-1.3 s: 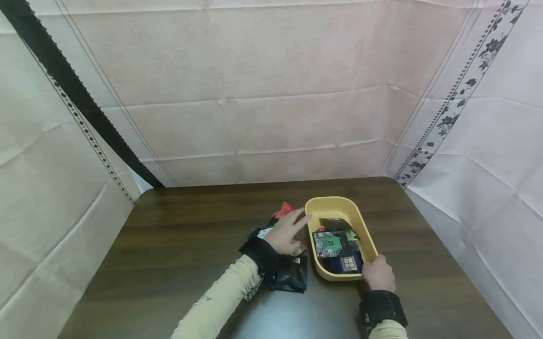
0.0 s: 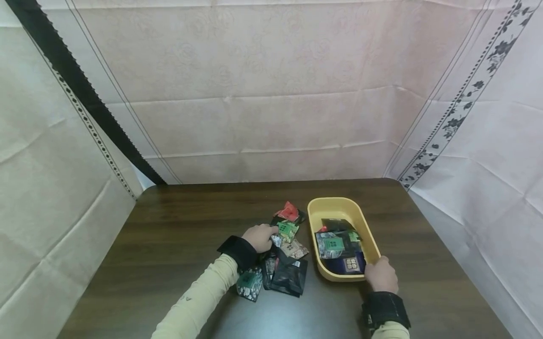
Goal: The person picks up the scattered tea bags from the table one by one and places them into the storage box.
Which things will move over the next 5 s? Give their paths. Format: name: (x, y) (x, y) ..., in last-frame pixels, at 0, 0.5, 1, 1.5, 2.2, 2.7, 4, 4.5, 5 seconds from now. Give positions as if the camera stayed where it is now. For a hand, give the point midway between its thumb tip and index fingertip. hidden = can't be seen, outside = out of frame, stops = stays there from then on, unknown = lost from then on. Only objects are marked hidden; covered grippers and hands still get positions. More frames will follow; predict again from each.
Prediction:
black tea bag with white label: (275, 241) (307, 233) (342, 234) (343, 227) stops
small black tea bag with barcode: hidden hidden (263, 239) (263, 239) (268, 242) (269, 240) (337, 222) (329, 220) (329, 220)
left hand: (273, 239) (303, 231) (339, 233) (332, 233) (270, 238) (269, 242) (342, 226) (336, 228) (302, 253)

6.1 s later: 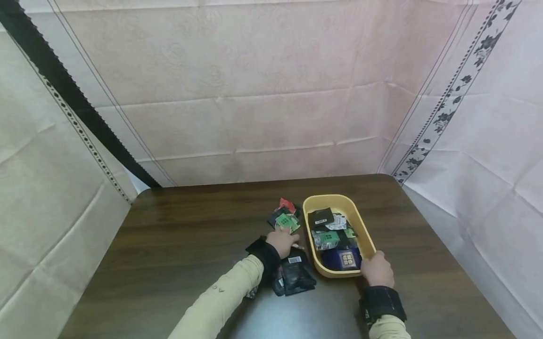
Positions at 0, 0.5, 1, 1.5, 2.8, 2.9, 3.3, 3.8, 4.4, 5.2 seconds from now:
beige patterned tea bag: (296, 245) (297, 234) (329, 223) (329, 217) (329, 217) (329, 217) (329, 217) (329, 217) hidden hidden
large glossy black tea bag: (297, 272) (297, 272) (297, 272) (297, 272) (309, 283) (307, 285) (296, 240) (316, 231) (334, 225) (326, 223)
left hand: (292, 246) (295, 234) (329, 225) (337, 228) (311, 282) (310, 281) (305, 262) (316, 241) (335, 226) (303, 269)

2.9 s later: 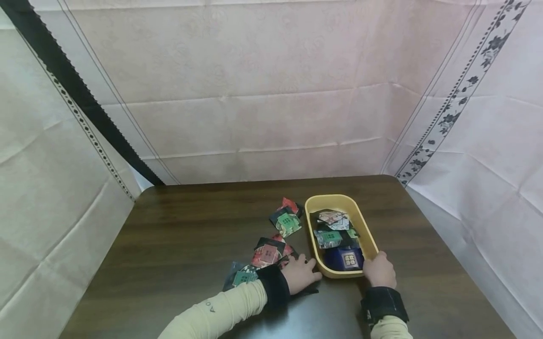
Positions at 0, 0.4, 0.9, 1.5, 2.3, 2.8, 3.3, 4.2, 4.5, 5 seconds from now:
large glossy black tea bag: (310, 284) (299, 240) (318, 231) (337, 225) (329, 223) (329, 223) (329, 223) hidden hidden hidden
black tea bag with red circle: hidden (296, 279) (296, 279) (296, 279) (296, 279) (304, 274) (304, 283) (339, 218) (324, 215) (324, 215)
left hand: (311, 281) (307, 262) (319, 241) (337, 226) (305, 269) (305, 284) (303, 284) (339, 222) (337, 217) (306, 223)

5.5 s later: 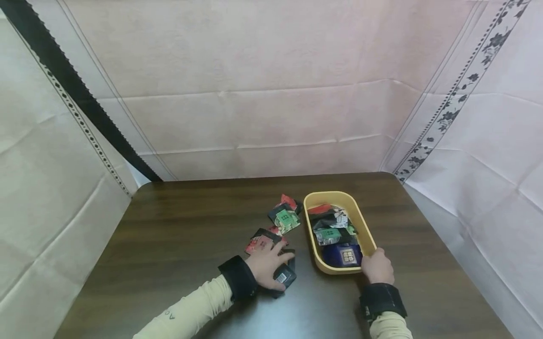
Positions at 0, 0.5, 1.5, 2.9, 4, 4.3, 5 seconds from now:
black tea bag with barcode: (284, 277) (282, 284) (295, 260) (334, 208) stops
black tea bag with pink label: (259, 243) (259, 243) (259, 243) hidden (271, 239) (279, 238) (343, 227)
left hand: (288, 270) (284, 283) (293, 262) (307, 224) (269, 240) (281, 237) (346, 225)

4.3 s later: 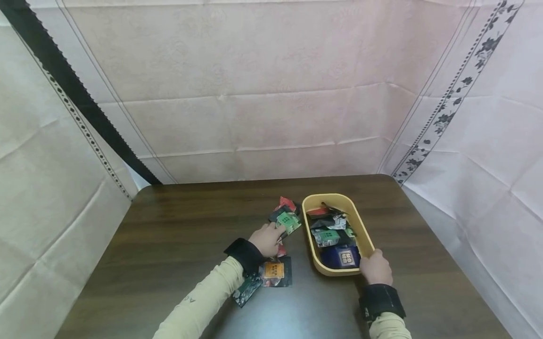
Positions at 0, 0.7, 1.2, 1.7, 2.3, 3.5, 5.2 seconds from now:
black tea bag with pink label: (278, 239) (340, 227) (336, 230) (336, 230) (336, 230) (336, 230) hidden
black tea bag with orange label: (275, 271) (275, 271) (275, 271) (275, 271) (283, 271) (334, 231) (329, 231)
left hand: (280, 239) (344, 226) (329, 232) (289, 269) (281, 275) (328, 231) (278, 249)

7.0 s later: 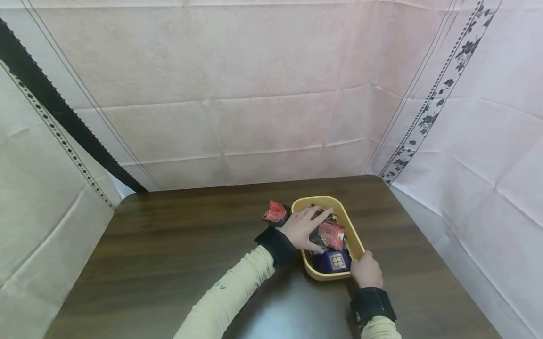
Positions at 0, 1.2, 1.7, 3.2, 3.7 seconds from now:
dark tea bag with teal label: hidden (238, 296) (235, 290) (313, 215) (313, 215)
black tea bag with green label: (275, 239) (275, 239) (275, 239) (275, 239) (287, 240)
left hand: (325, 230) (240, 296) (233, 289) (325, 206) (282, 228)

